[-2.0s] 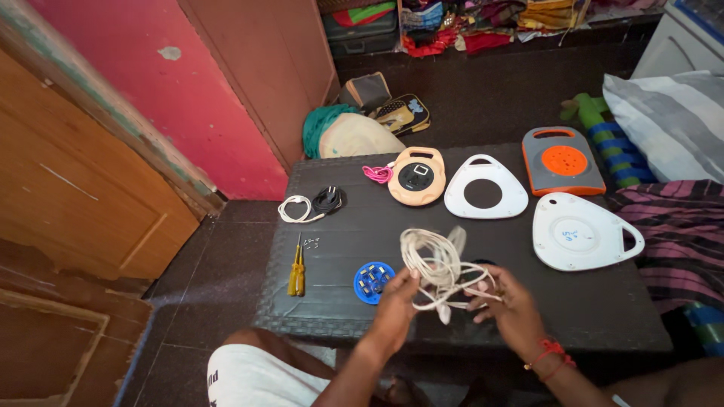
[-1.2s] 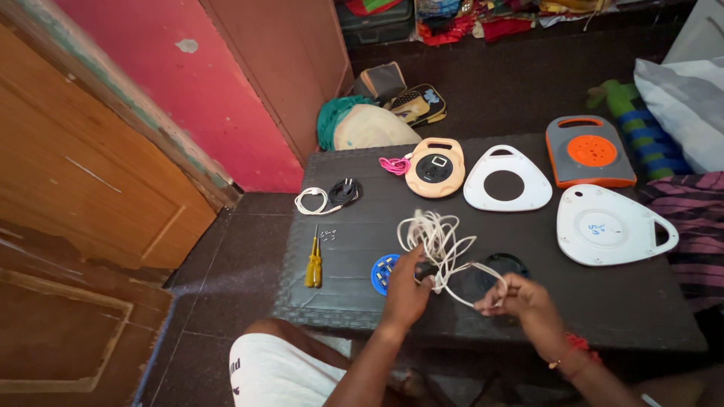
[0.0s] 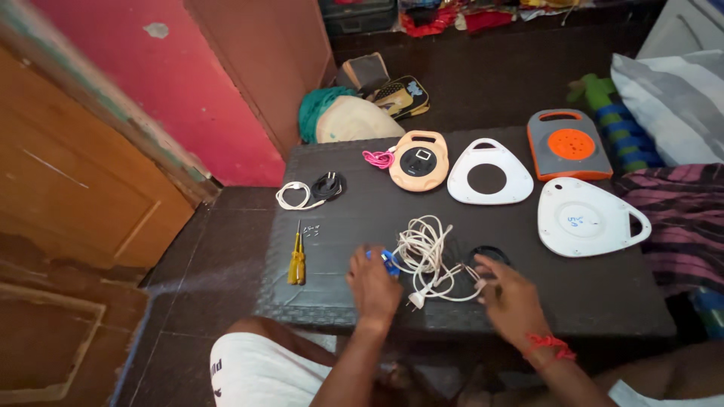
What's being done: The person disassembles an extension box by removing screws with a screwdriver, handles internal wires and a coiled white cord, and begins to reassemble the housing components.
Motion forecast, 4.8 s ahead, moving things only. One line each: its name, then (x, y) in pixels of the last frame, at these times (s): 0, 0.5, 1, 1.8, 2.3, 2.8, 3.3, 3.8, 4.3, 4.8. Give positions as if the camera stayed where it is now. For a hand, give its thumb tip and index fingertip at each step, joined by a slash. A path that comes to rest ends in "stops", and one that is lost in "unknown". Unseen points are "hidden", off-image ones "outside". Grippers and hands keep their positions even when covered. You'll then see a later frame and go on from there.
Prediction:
coiled white power cord with plug: (428, 256) (428, 256) (428, 256) (428, 256) (428, 256) (432, 251) (434, 255) (427, 266) (435, 271) (424, 268)
round blue socket plate: (387, 262) (379, 267) (373, 271) (488, 226) (479, 228) (469, 228) stops
round black plastic housing: (488, 261) (488, 269) (507, 230) (515, 221) stops
left hand: (394, 277)/(381, 250) (388, 283)/(363, 254) (377, 285)/(356, 260) (490, 236)/(469, 210) (487, 235)/(462, 208) (408, 306)/(388, 270) (419, 296)/(412, 254) (430, 293)/(412, 288) (421, 279)/(424, 274) (423, 309)/(421, 285)
right hand: (488, 288)/(483, 256) (484, 289)/(500, 237) (520, 258)/(526, 247) (499, 278)/(490, 263) (498, 279)/(490, 270) (494, 279)/(489, 292) (558, 277)/(554, 282) (470, 300)/(466, 294) (452, 307)/(454, 272) (460, 299)/(457, 290)

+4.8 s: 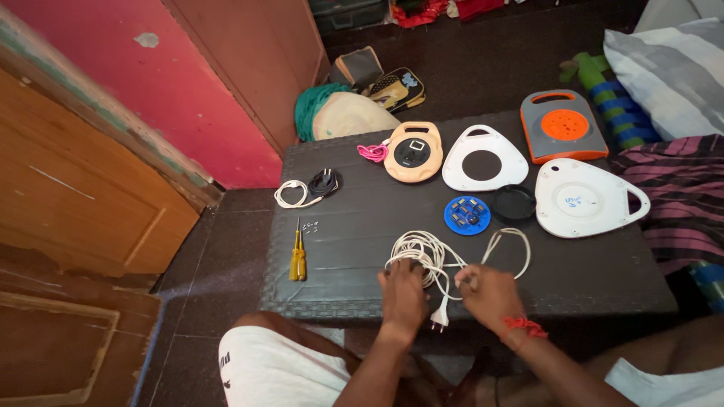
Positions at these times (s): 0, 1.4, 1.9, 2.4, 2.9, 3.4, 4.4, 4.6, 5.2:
coiled white power cord with plug: (423, 256) (422, 255) (425, 256) (429, 258) (442, 269) (445, 268) (433, 281) (434, 278) (435, 271)
left hand: (426, 296)/(423, 272) (438, 281)/(422, 276) (434, 288)/(425, 281) (416, 274)/(404, 240) (435, 289)/(429, 295) (431, 281)/(417, 243) (410, 273)/(409, 266) (412, 268)/(410, 260) (422, 268)/(418, 260)
right hand: (462, 284)/(459, 276) (449, 302)/(447, 286) (472, 257)/(464, 267) (444, 302)/(438, 305) (456, 291)/(455, 291) (453, 299)/(452, 298) (480, 261)/(483, 236) (480, 273)/(469, 249) (488, 251)/(485, 259)

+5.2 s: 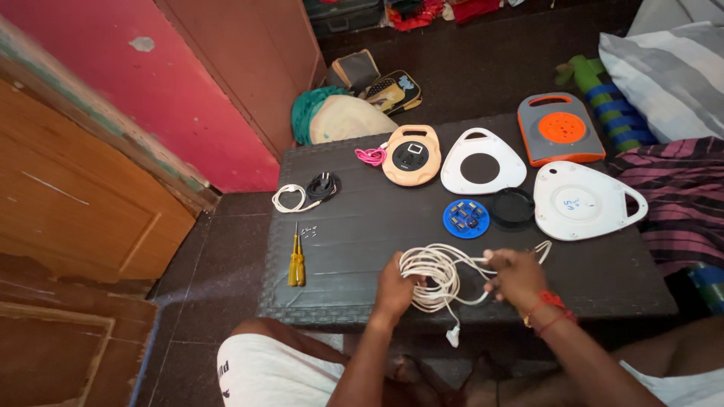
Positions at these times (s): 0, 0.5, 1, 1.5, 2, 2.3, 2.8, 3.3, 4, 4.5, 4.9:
coiled white power cord with plug: (434, 276) (434, 260) (442, 281) (427, 266) (439, 262) (448, 270) (452, 298) (405, 258) (406, 249) (438, 261) (445, 264)
left hand: (421, 273)/(417, 265) (418, 261)/(430, 266) (425, 268)/(439, 268) (417, 275)/(426, 249) (430, 285)/(442, 251) (439, 292)/(451, 264) (434, 298)/(452, 287) (389, 268)/(398, 243) (385, 238)/(397, 227) (418, 251)/(434, 239) (433, 254)/(441, 243)
right hand: (486, 254)/(484, 263) (534, 234)/(530, 238) (492, 262)/(480, 250) (449, 306)/(454, 315) (459, 291)/(455, 283) (467, 283)/(475, 286) (477, 274)/(460, 249) (536, 223)/(526, 223) (516, 262)/(511, 270) (478, 260)/(469, 246) (487, 266)/(472, 251)

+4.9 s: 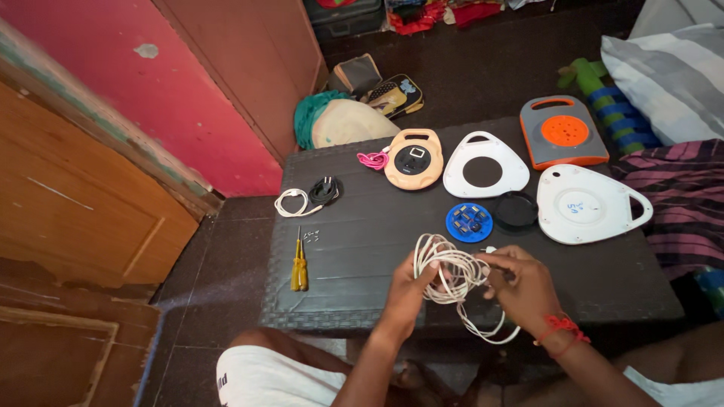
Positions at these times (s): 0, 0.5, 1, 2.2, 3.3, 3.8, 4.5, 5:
coiled white power cord with plug: (449, 271) (428, 269) (451, 287) (414, 264) (407, 264) (428, 272) (423, 280) (427, 272)
left hand: (437, 262)/(445, 250) (409, 252)/(417, 248) (433, 265)/(443, 258) (403, 257)/(401, 247) (391, 253)/(393, 245) (409, 264)/(410, 251) (402, 266)/(387, 254) (436, 275)/(429, 276)
right hand: (492, 274)/(477, 258) (489, 275)/(477, 269) (472, 283)/(466, 276) (461, 297)/(456, 303) (515, 251)/(495, 264) (454, 321)/(445, 309) (439, 319)/(439, 322) (442, 305)/(440, 305)

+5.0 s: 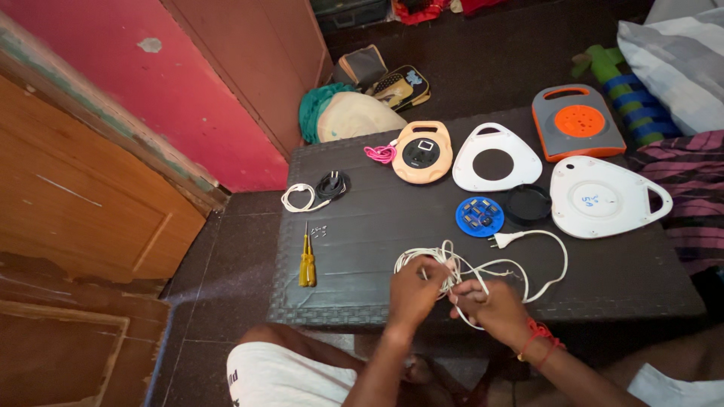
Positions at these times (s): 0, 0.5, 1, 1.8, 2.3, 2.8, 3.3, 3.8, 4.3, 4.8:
coiled white power cord with plug: (437, 266) (442, 266) (439, 269) (451, 268) (452, 273) (452, 270) (451, 273) (461, 275) (455, 273) (444, 265)
left hand: (446, 269)/(439, 270) (429, 265)/(434, 269) (451, 267)/(451, 275) (443, 265)/(444, 263) (458, 276)/(450, 277) (443, 269)/(441, 265) (451, 268)/(453, 267) (441, 274)/(443, 260) (450, 275)/(442, 271) (435, 259)/(431, 261)
right hand: (453, 300)/(450, 299) (463, 340)/(477, 356) (467, 278)/(462, 263) (496, 267)/(496, 237) (479, 279)/(480, 260) (536, 247)/(538, 231) (474, 277)/(468, 251) (543, 234)/(538, 239) (553, 231)/(542, 238) (551, 234)/(541, 221)

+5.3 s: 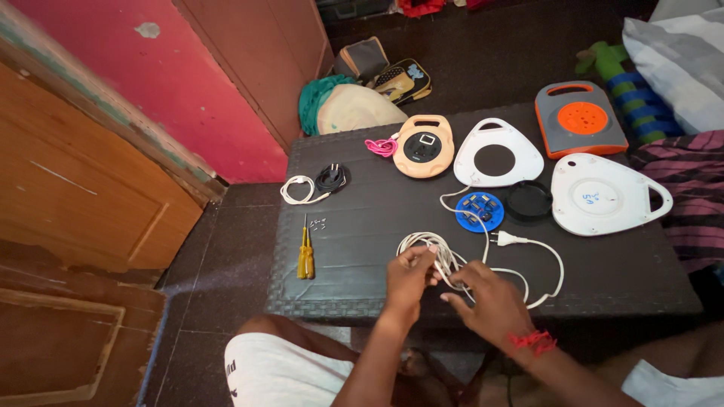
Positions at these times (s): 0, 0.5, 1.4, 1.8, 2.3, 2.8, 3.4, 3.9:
coiled white power cord with plug: (437, 253) (432, 255) (453, 257) (459, 259) (447, 257) stops
left hand: (433, 249)/(435, 254) (484, 283)/(488, 272) (461, 261)/(458, 273) (452, 256)/(449, 251) (467, 282)/(461, 281) (450, 275)/(448, 282) (432, 248)/(440, 266) (413, 236)/(425, 254)
right hand: (445, 299)/(452, 279) (499, 249)/(490, 257) (520, 244)/(527, 244) (500, 249)/(495, 247) (577, 214)/(544, 220) (475, 271)/(470, 264) (536, 226)/(514, 216) (501, 271)/(500, 269)

